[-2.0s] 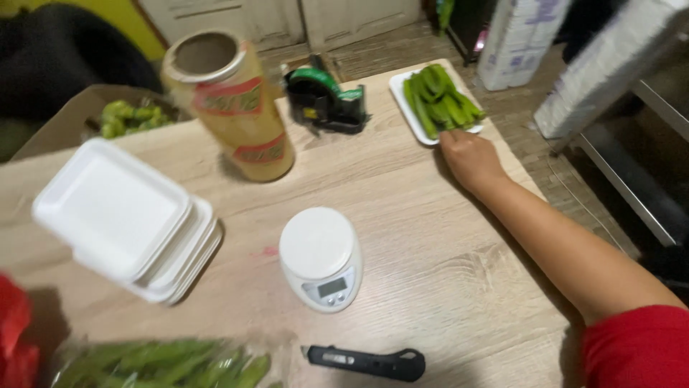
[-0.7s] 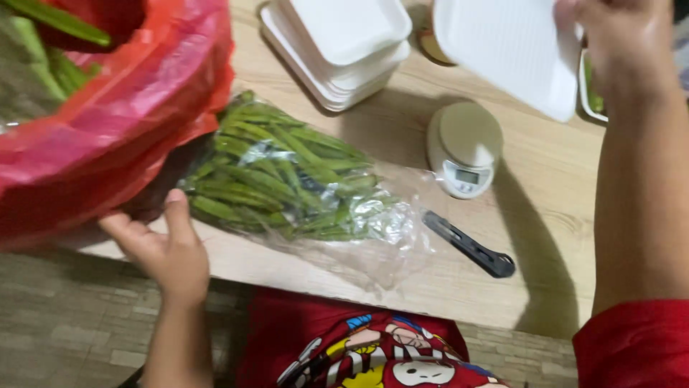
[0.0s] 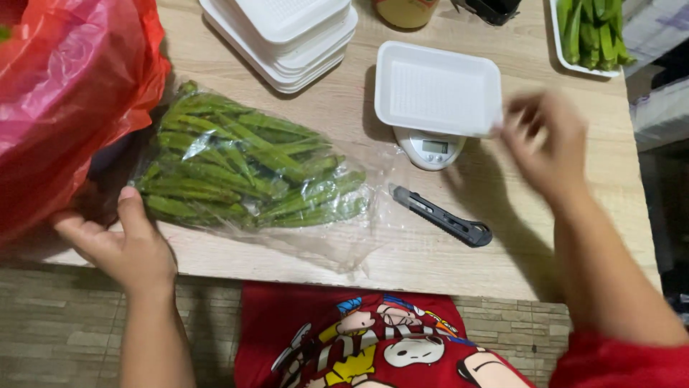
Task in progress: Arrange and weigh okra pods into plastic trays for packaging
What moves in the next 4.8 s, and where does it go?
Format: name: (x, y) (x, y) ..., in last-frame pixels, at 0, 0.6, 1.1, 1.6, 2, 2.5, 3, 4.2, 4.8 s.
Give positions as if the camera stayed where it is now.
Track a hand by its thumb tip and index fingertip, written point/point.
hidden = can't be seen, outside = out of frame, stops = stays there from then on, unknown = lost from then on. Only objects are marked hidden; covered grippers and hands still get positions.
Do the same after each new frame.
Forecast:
clear plastic bag of okra: (258, 172) (269, 169) (271, 162) (302, 169) (289, 168) (281, 172) (276, 177) (278, 171) (282, 169)
black utility knife: (441, 216) (520, 205) (533, 200) stops
green okra pod: hidden hidden hidden hidden hidden (446, 173) (460, 103) (452, 111) (452, 111)
left hand: (123, 194)/(78, 192) (152, 178)/(117, 160) (160, 136)/(151, 132) (191, 125)/(193, 141) (168, 139)/(161, 141) (142, 143)/(153, 149) (136, 140)/(150, 171) (141, 141)/(151, 148) (144, 139)/(150, 154)
right hand: (491, 125)/(499, 115) (479, 220)/(460, 195) (353, 220)/(349, 159) (373, 222)/(390, 176) (356, 174)/(367, 146) (478, 186)/(466, 163) (482, 120)/(488, 96) (393, 212)/(384, 186) (558, 121)/(552, 125)

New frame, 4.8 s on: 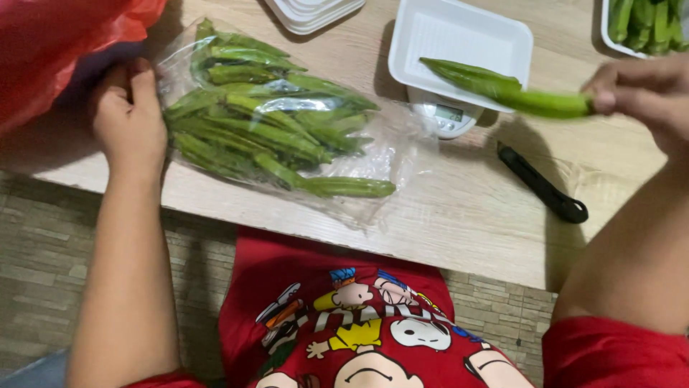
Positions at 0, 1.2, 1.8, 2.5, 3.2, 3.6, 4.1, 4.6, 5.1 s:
clear plastic bag of okra: (285, 124) (273, 123) (271, 121) (281, 118) (287, 117) (288, 115) (281, 116) stops
green okra pod: (541, 102) (475, 47) (472, 53) stops
small green okra pod: hidden hidden hidden hidden (425, 137) (547, 47) (484, 38) (491, 48) (491, 48)
left hand: (141, 68)/(148, 87) (136, 73)/(146, 72) (137, 65)/(151, 74) (145, 69)/(150, 69) (152, 68)/(157, 73) (152, 65)/(158, 73) (148, 64)/(157, 70) (147, 62)/(156, 73) (153, 56)/(155, 73)
right hand: (586, 98)/(579, 102) (514, 54)/(512, 45) (463, 117)/(476, 43) (451, 164)/(445, 146) (442, 140)/(437, 128) (544, 20)/(552, 14) (477, 42)/(477, 29) (506, 14)/(500, 12) (381, 138)/(382, 130)

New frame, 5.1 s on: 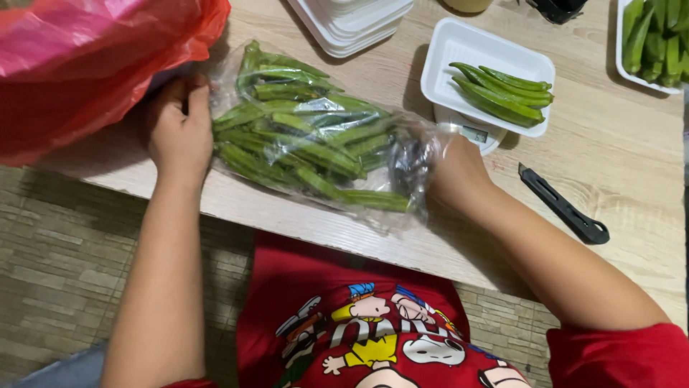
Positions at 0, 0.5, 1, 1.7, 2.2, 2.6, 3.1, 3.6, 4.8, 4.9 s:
clear plastic bag of okra: (318, 135) (318, 130) (304, 141) (300, 147) (312, 140) (315, 133) (317, 132) (318, 139) (311, 144) (312, 143)
green okra pod: hidden hidden (624, 102) (493, 57) (514, 50) stops
green okra pod: hidden hidden hidden hidden hidden hidden (388, 165) (583, 81) hidden hidden
left hand: (204, 72)/(200, 87) (204, 65)/(197, 81) (191, 81)/(194, 87) (186, 86)/(189, 91) (194, 84)/(188, 81) (202, 81)/(202, 90) (200, 79)/(205, 88) (201, 87)/(202, 86) stops
right hand: (410, 157)/(411, 149) (395, 143)/(401, 128) (660, 72)/(638, 71) (474, 63)/(483, 46) (519, 79)/(511, 82) (411, 189)/(413, 179) (416, 174)/(414, 161) (616, 53)/(612, 41) (504, 144)/(528, 23) (501, 142)/(525, 25)

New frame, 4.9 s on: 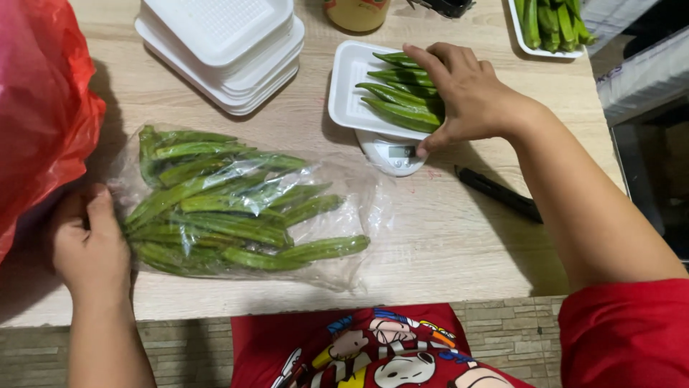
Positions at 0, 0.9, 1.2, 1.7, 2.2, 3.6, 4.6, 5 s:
clear plastic bag of okra: (245, 205) (245, 207) (246, 204) (253, 192) (250, 198) (250, 202) (249, 204) (247, 196)
long green okra pod: (323, 249) (323, 249) (323, 249) (323, 249) (345, 236) (376, 117) (392, 73) (380, 80)
right hand: (421, 159)/(406, 46) (427, 156)/(411, 46) (441, 146)/(424, 49) (409, 222)/(407, 226) (369, 243)/(368, 220) (361, 126)/(359, 109) (391, 90)/(382, 65) (385, 91)/(379, 65)

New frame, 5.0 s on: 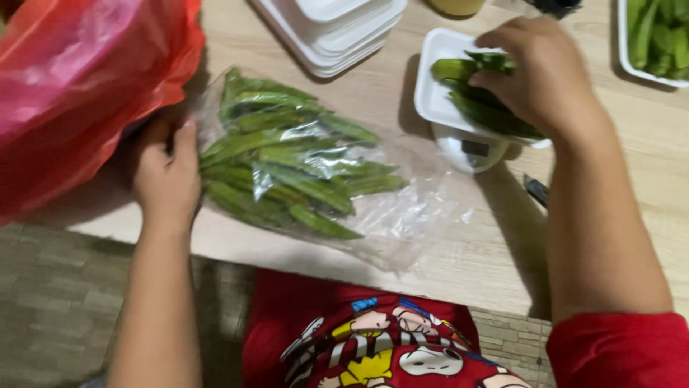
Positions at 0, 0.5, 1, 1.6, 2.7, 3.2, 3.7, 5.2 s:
clear plastic bag of okra: (307, 162) (297, 165) (303, 166) (311, 166) (305, 163) (294, 168) (306, 163) (313, 167)
long green okra pod: (474, 71) (493, 68) stops
green okra pod: (323, 223) (323, 223) (332, 229) (484, 87) (481, 82) stops
green okra pod: hidden hidden hidden hidden hidden hidden (461, 180) (471, 96)
left hand: (188, 125)/(182, 122) (189, 126)/(190, 127) (193, 123)/(185, 120) (189, 126)/(187, 122) (188, 124)/(188, 127) (191, 134)/(196, 140) (196, 130)/(193, 121) (187, 129)/(195, 131)
right hand: (478, 84)/(480, 54) (399, 224)/(383, 204) (375, 246)/(395, 238) (502, 101)/(520, 85) (451, 244)/(431, 245) (351, 240)/(354, 201) (469, 189)/(478, 174) (522, 143)/(517, 152)

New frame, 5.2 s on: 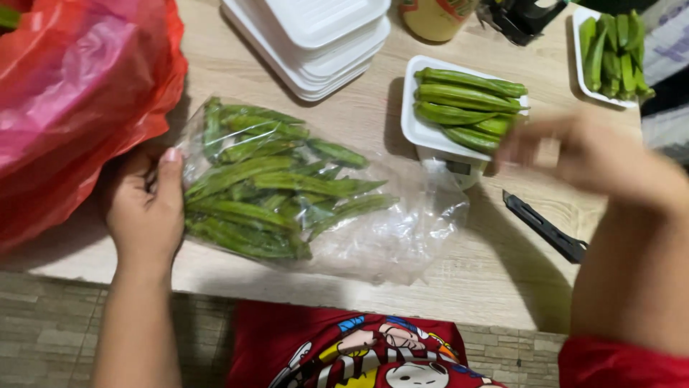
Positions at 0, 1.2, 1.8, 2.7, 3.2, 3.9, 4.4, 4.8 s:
clear plastic bag of okra: (301, 189) (313, 207) (313, 206) (309, 191) (289, 193) (297, 200) stops
green okra pod: hidden hidden (364, 169) (378, 177) (514, 216) (482, 140) (439, 136) (440, 138)
left hand: (170, 155)/(177, 156) (227, 178)/(241, 180) (200, 174)/(175, 132) (189, 186)/(173, 159) (163, 187)/(150, 164) (167, 189)/(157, 176) (166, 187)/(162, 173) (166, 186)/(162, 172)
right hand: (503, 163)/(499, 171) (383, 223)/(384, 188) (398, 234)/(399, 207) (393, 197)/(401, 185) (530, 234)/(537, 219) (484, 148)/(478, 122) (443, 140)/(440, 127) (444, 138)/(438, 130)

